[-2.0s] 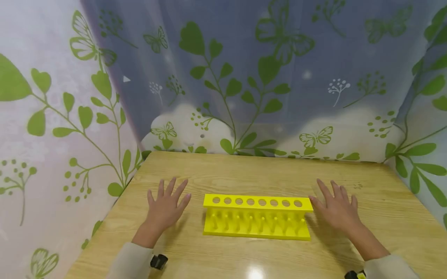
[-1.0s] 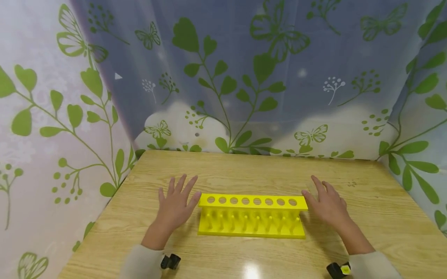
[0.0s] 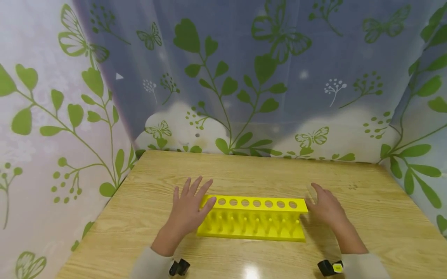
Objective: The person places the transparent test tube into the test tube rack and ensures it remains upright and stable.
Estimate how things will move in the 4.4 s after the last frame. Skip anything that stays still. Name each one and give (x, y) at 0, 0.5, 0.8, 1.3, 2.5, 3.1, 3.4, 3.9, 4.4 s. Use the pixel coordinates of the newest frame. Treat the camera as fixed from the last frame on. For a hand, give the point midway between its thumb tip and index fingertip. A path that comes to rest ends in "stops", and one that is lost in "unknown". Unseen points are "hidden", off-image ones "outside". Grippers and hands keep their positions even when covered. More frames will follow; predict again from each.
left hand: (215, 188) (222, 191) (224, 194) (228, 197) stops
right hand: (305, 190) (304, 190) (304, 191) (305, 193) (313, 195) (316, 195) (316, 197) stops

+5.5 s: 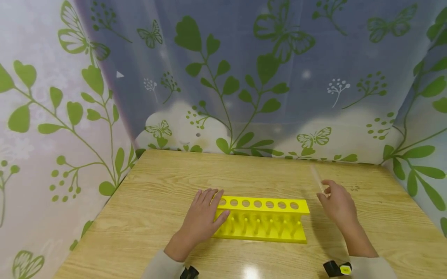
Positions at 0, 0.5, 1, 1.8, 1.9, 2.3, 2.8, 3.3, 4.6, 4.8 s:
transparent test tube: (321, 187) (320, 181) (321, 178) (322, 175) (322, 175) (322, 174) (323, 173) (322, 173) (319, 175) (318, 175)
right hand: (314, 186) (314, 178) (314, 175) (314, 172) (314, 172) (315, 171) (316, 170) (316, 171) (313, 172) (312, 172)

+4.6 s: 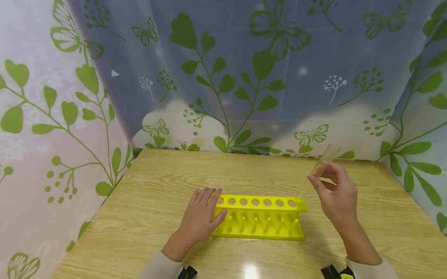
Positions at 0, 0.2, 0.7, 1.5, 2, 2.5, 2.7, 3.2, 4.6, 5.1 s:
transparent test tube: (316, 172) (316, 172) (313, 173) (311, 173) (309, 174) (308, 176) (308, 177) (306, 181) (305, 185) (305, 186)
right hand: (311, 169) (309, 170) (307, 170) (305, 172) stops

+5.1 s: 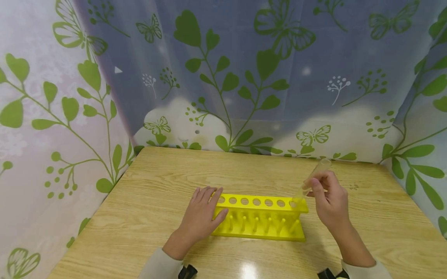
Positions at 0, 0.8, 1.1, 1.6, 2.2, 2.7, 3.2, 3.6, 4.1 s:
transparent test tube: (307, 187) (304, 188) (303, 189) (298, 195) (296, 197) stops
right hand: (307, 176) (304, 176) (304, 177) (300, 181) stops

